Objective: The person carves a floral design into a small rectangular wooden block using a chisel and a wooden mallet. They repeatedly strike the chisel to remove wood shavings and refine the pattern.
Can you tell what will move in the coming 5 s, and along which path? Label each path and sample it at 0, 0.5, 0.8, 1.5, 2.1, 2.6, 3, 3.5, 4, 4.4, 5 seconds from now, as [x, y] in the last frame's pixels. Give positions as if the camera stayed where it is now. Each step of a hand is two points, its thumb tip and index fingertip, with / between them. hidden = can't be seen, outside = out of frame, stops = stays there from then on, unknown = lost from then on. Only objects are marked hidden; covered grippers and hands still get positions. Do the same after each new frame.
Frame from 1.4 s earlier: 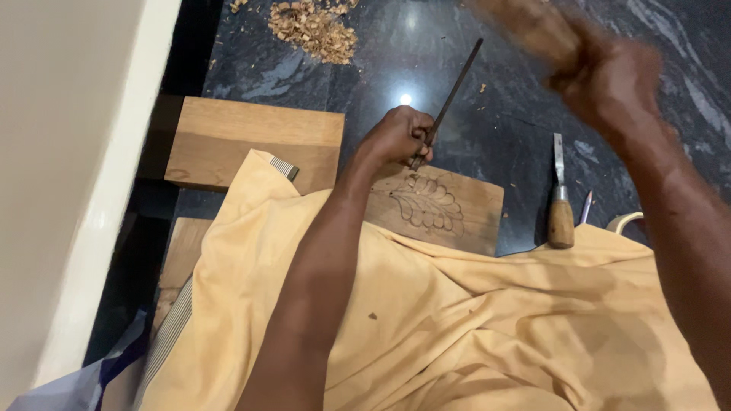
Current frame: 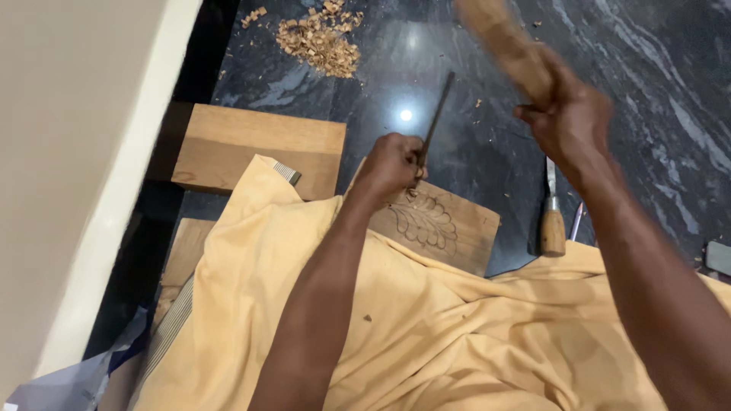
thin dark metal chisel: [432, 129] [395, 122] [392, 123] [402, 127] [396, 131] [367, 130] [373, 138] [380, 138] [414, 131] [419, 138] [412, 127]
wooden mallet: [514, 51] [544, 112] [544, 108] [450, 34] [412, 54] [515, 41] [500, 72] [537, 58] [517, 48] [509, 63] [561, 105]
left hand: [419, 165]/[423, 166] [406, 160]/[405, 153] [405, 163]/[403, 155] [409, 167]/[410, 163] [408, 172]/[409, 164] [399, 159]/[397, 152] [395, 171]/[396, 162] [403, 168]/[403, 161] [413, 175]/[418, 165] [417, 178]/[423, 170] [420, 174]/[423, 164]
right hand: [517, 113]/[541, 49] [525, 172]/[558, 117] [525, 172]/[558, 116] [486, 77]/[483, 34] [475, 51]/[454, 31] [519, 80]/[529, 19] [513, 135]/[536, 65] [522, 109]/[553, 31] [499, 75]/[523, 49] [527, 107]/[538, 45] [546, 171]/[584, 107]

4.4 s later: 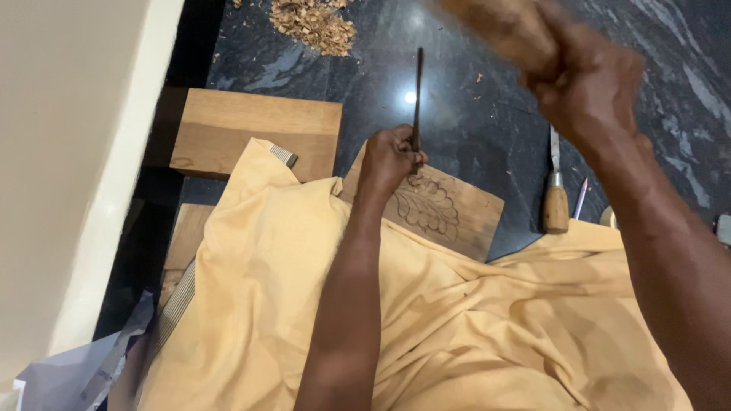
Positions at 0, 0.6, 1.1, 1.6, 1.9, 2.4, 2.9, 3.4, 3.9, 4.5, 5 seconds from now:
thin dark metal chisel: [417, 113] [409, 100] [414, 121] [373, 93] [378, 83] [413, 66] [430, 75] [439, 79] [442, 83] [424, 63] [440, 76]
wooden mallet: [506, 26] [560, 71] [564, 165] [516, 163] [507, 123] [508, 120] [617, 12] [495, 4] outside [566, 86] [535, 148]
wooden block with floral carving: [425, 207] [425, 207] [425, 207] [422, 195] [427, 175] [421, 167] stops
left hand: [416, 154]/[422, 145] [419, 148]/[421, 137] [409, 130]/[425, 127] [401, 115]/[406, 109] [403, 112]/[406, 101] [416, 119]/[422, 106] [424, 126]/[430, 116] [426, 130]/[436, 120] [428, 134]/[436, 125] [431, 116]/[437, 104] [432, 125]/[439, 116]
right hand: [525, 73]/[535, 5] [546, 140]/[583, 72] [533, 220]/[559, 195] [487, 205]/[509, 198] [485, 164]/[505, 151] [483, 158]/[497, 147] [562, 68]/[582, 65] [547, 29]/outside [522, 18]/outside [538, 145]/[566, 115] [512, 192]/[535, 171]

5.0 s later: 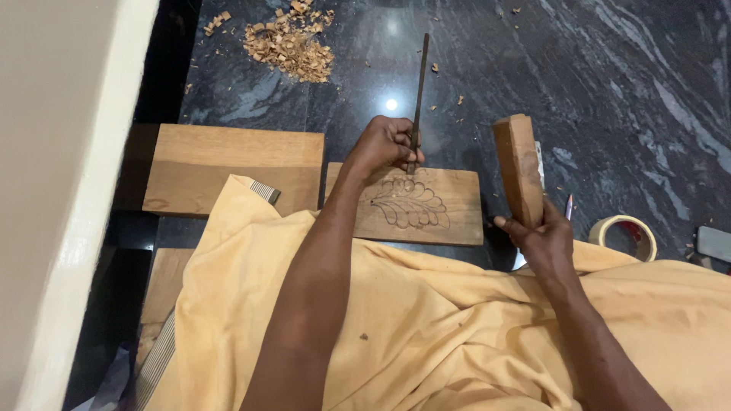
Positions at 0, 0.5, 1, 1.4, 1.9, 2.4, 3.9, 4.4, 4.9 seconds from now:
thin dark metal chisel: [418, 105] [436, 115] [442, 124] [437, 135] [406, 88] [410, 92] [460, 127] [397, 86] [416, 102]
wooden mallet: [520, 174] [609, 24] [561, 38] [512, 70] [490, 183] [489, 149] [582, 78] [565, 162] [550, 161]
left hand: [413, 154]/[420, 145] [418, 165]/[428, 157] [423, 169]/[430, 164] [418, 175]/[429, 170] [414, 140]/[419, 128] [404, 140]/[415, 130] [418, 159]/[429, 163] [407, 134]/[414, 124] [412, 146]/[418, 139]
right hand: [499, 220]/[521, 196] [541, 61]/[583, 19] [536, 84]/[565, 23] [538, 123]/[556, 61] [466, 226]/[484, 212] [472, 195]/[484, 175] [571, 149]/[599, 94] [537, 211]/[562, 182] [529, 212]/[561, 171]

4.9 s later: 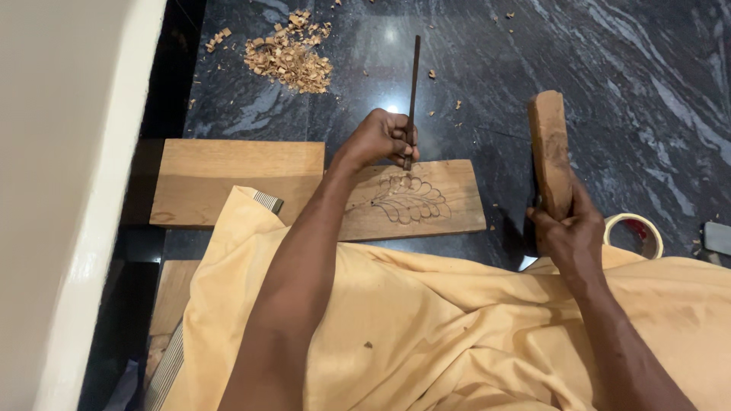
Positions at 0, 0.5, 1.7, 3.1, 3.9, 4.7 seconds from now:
thin dark metal chisel: [412, 104] [413, 105] [427, 116] [389, 152] [380, 160] [378, 160]
wooden mallet: [551, 158] [561, 149] [507, 77] [513, 187] [510, 190] [468, 175]
left hand: [411, 148]/[417, 141] [408, 149]/[415, 142] [410, 150]/[417, 152] [406, 162]/[408, 159] [398, 158]/[407, 168] [416, 177]/[418, 178]
right hand: [532, 211]/[563, 168] [535, 205]/[568, 165] [526, 136]/[546, 72] [506, 242]/[525, 204] [503, 243]/[521, 207] [537, 174]/[514, 142]

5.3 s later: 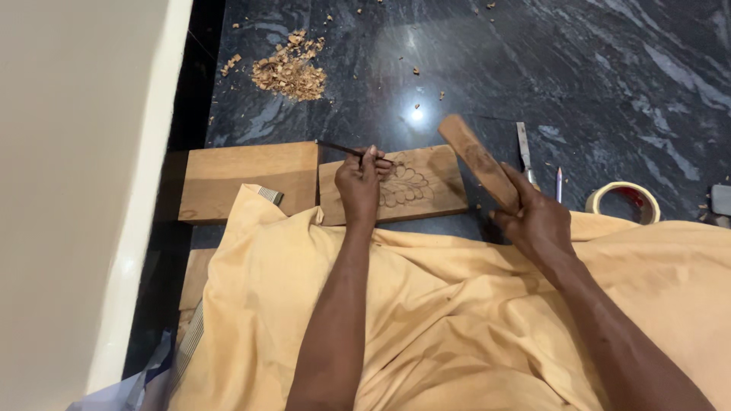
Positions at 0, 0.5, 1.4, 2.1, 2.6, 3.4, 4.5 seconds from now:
thin dark metal chisel: [355, 152] [358, 152] [327, 154] [348, 150] [351, 150] hidden [341, 153]
wooden mallet: [481, 164] [482, 161] [490, 134] [485, 166] [484, 169] [410, 140] [481, 177]
left hand: [372, 147]/[380, 155] [373, 147]/[382, 155] [344, 149]/[354, 154] [366, 145]/[374, 152] [368, 145]/[377, 151] [394, 158]/[391, 150] [356, 148]/[368, 156]
right hand: [493, 216]/[505, 164] [489, 214]/[505, 161] [499, 191]/[518, 129] [495, 218]/[512, 162] [493, 221]/[510, 164] [476, 142]/[440, 110] [482, 229]/[500, 176]

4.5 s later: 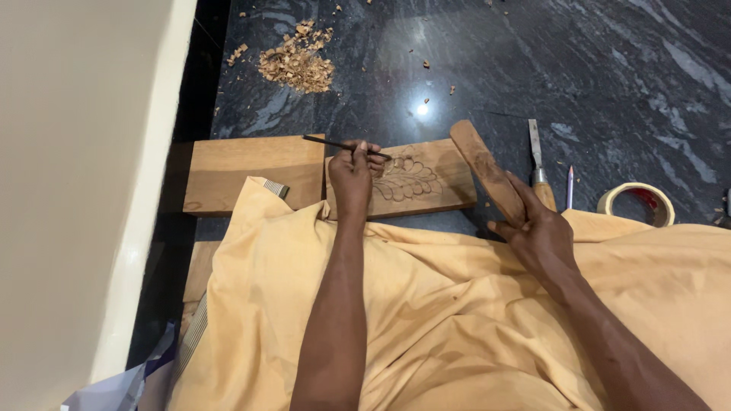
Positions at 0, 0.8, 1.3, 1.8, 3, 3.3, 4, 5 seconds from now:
thin dark metal chisel: [347, 146] [371, 149] [360, 144] [348, 138] [362, 139] [376, 144] [327, 154] [364, 129]
wooden mallet: [490, 174] [500, 68] [417, 142] [486, 164] [486, 166] [484, 160] [466, 141] [489, 163]
left hand: [363, 142]/[374, 150] [385, 150]/[390, 154] [398, 162]/[396, 150] [366, 135]/[373, 138] [378, 138]/[383, 143] [387, 144]/[390, 147] [344, 144]/[358, 150] [383, 120]/[391, 121]
right hand: [489, 227]/[510, 173] [490, 136]/[537, 67] [473, 152]/[449, 115] [474, 220]/[492, 197] [474, 220]/[492, 190] [475, 214]/[503, 161] [498, 184]/[502, 128] [474, 212]/[486, 196]

